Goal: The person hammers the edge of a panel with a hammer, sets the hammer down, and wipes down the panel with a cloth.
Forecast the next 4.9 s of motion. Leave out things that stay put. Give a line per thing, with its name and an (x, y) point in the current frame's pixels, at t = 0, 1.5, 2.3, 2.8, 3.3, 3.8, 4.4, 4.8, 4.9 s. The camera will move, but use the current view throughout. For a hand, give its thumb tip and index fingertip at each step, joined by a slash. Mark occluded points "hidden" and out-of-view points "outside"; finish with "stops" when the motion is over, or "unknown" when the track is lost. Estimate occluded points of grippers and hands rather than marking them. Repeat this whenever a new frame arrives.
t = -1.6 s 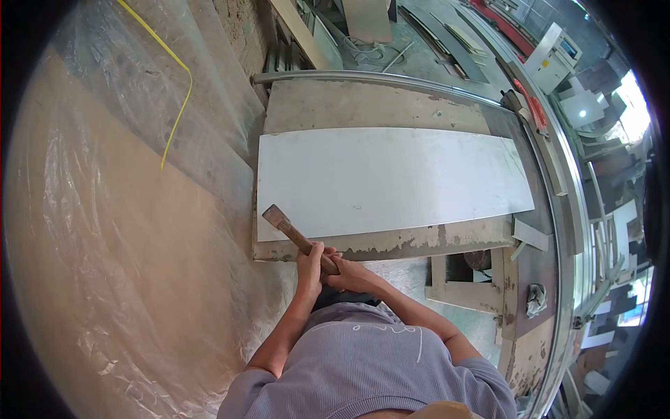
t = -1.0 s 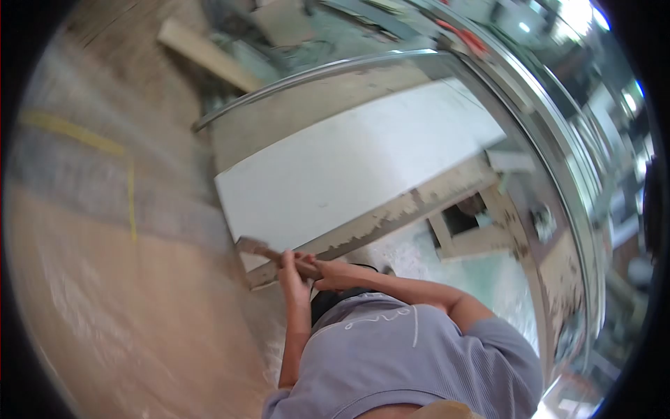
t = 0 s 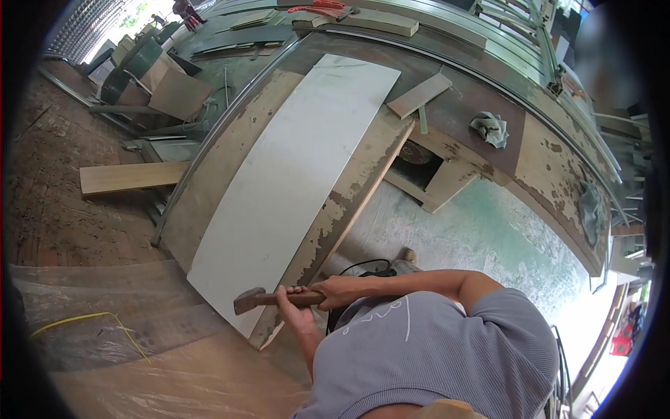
wooden-handled hammer: (274, 300) (405, 63) (399, 78) (394, 68) (357, 59) (359, 72) stops
left hand: (280, 287)/(287, 292) (414, 63)/(411, 69) (408, 75)/(405, 81) (403, 68)/(400, 75) (364, 61)/(365, 67) (366, 69)/(366, 76) stops
right hand: (324, 308)/(319, 297) (420, 84)/(423, 92) (409, 101)/(411, 104) (408, 88)/(410, 93) (379, 78)/(382, 83) (379, 92)/(382, 94) stops

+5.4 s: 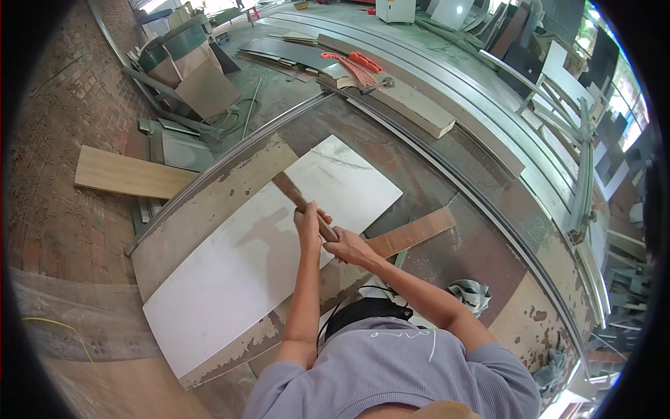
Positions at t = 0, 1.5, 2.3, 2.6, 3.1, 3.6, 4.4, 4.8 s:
wooden-handled hammer: (301, 204) (251, 307) (199, 318) (204, 319) (199, 321) (172, 345) (179, 350) (176, 364)
left hand: (313, 202)/(313, 207) (260, 300)/(262, 300) (206, 314)/(212, 316) (209, 317)/(214, 316) (205, 321)/(210, 319) (176, 341)/(182, 340) (183, 346)/(187, 345) (178, 358)/(185, 357)
right hand: (328, 244)/(334, 243) (286, 348)/(288, 330) (221, 353)/(227, 341) (226, 356)/(230, 342) (221, 359)/(226, 344) (199, 374)/(200, 358) (203, 377)/(206, 364) (203, 384)/(201, 368)

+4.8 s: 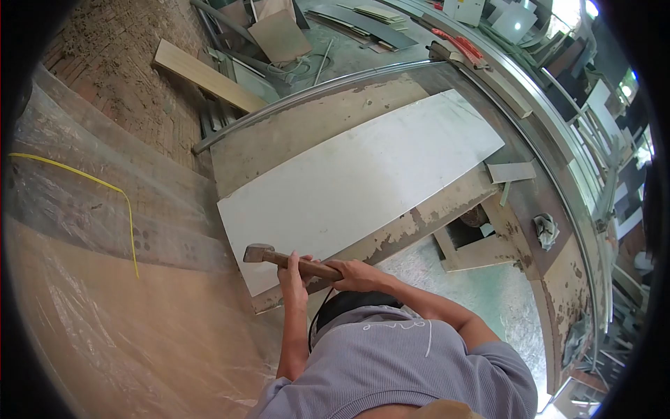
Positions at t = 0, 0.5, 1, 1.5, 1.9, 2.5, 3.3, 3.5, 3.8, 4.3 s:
wooden-handled hammer: (287, 262) (297, 267) (320, 247) (345, 239) (350, 232) (411, 196) (435, 179) (473, 154) (497, 145) (495, 149)
left hand: (295, 253)/(296, 255) (303, 261)/(304, 262) (324, 244)/(323, 247) (350, 239)/(347, 242) (355, 232)/(354, 236) (411, 205)/(406, 209) (433, 204)/(426, 207) (459, 178)/(452, 181) (477, 165)/(473, 173) (475, 168)/(471, 174)
right hand: (333, 285)/(326, 267) (345, 290)/(333, 273) (358, 283)/(352, 264) (373, 280)/(372, 264) (375, 277)/(374, 261) (404, 250)/(409, 240) (428, 239)/(428, 229) (456, 209)/(453, 201) (476, 192)/(473, 186) (479, 195)/(476, 178)

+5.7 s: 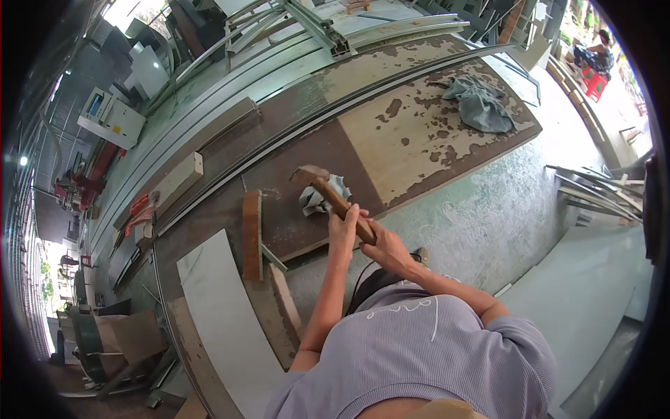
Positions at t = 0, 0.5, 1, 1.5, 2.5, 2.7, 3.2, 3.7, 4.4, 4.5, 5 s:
wooden-handled hammer: (333, 199) (407, 151) (407, 153) (409, 156) stops
small grey-green cloth: (317, 199) (320, 191) (290, 230) (207, 260) (218, 389) (193, 291) (243, 390) outside (191, 283) (194, 303) outside
left hand: (356, 205)/(354, 204) (336, 184)/(324, 176) (285, 225)/(276, 225) (210, 255)/(202, 256) (216, 391)/(209, 394) (198, 293)/(193, 293) (243, 393)/(238, 393) outside (191, 287)/(189, 286) (198, 304)/(195, 303) outside
right hand: (364, 246)/(367, 224) (433, 177)/(435, 165) (436, 177)/(434, 161) (429, 187)/(430, 170) (293, 299)/(287, 297) (316, 280)/(312, 276) (295, 293)/(292, 290) (244, 394)/(228, 396) (194, 289)/(187, 280) (201, 305)/(192, 298) outside

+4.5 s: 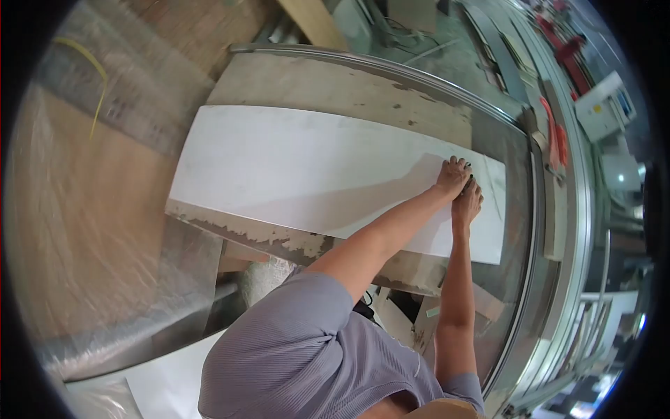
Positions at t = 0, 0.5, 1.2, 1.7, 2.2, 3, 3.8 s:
small grey-green cloth: (464, 170) (209, 129) (240, 110) (164, 142) (154, 180) (449, 177) (468, 162)
left hand: (461, 177)/(463, 171) (208, 127)/(208, 127) (249, 108)/(251, 103) (170, 142)/(166, 136) (159, 179)/(155, 174) (241, 164)/(225, 145) (299, 160)/(288, 145)
right hand: (460, 183)/(472, 177) (245, 146)/(241, 128) (253, 143)/(257, 122) (187, 165)/(183, 142) (188, 184)/(185, 157) (445, 183)/(455, 176) (460, 173)/(461, 168)

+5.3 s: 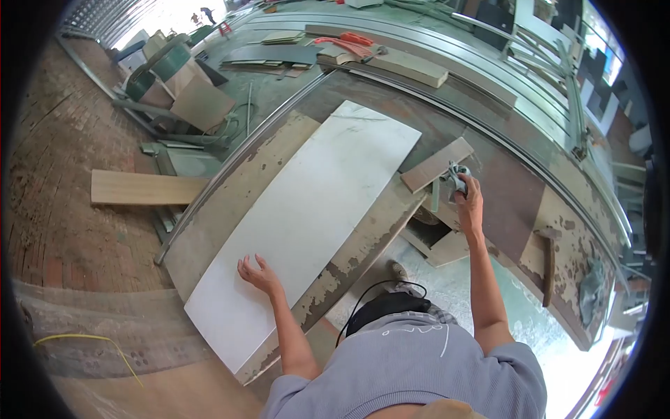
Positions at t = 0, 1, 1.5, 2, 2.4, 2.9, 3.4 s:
small grey-green cloth: (456, 180) (432, 179) (397, 178) (385, 149) (391, 165) stops
left hand: (259, 255)/(248, 256) (418, 197)/(421, 191) (405, 167)/(406, 169) (397, 149)/(383, 144) (489, 242)/(485, 230) (451, 325)/(447, 327) (574, 385)/(569, 383)
right hand: (456, 196)/(456, 176) (432, 204)/(443, 181) (429, 236)/(432, 214) (467, 284)/(470, 271) (497, 327)/(499, 316) (538, 381)/(543, 374) (583, 376)/(580, 376)

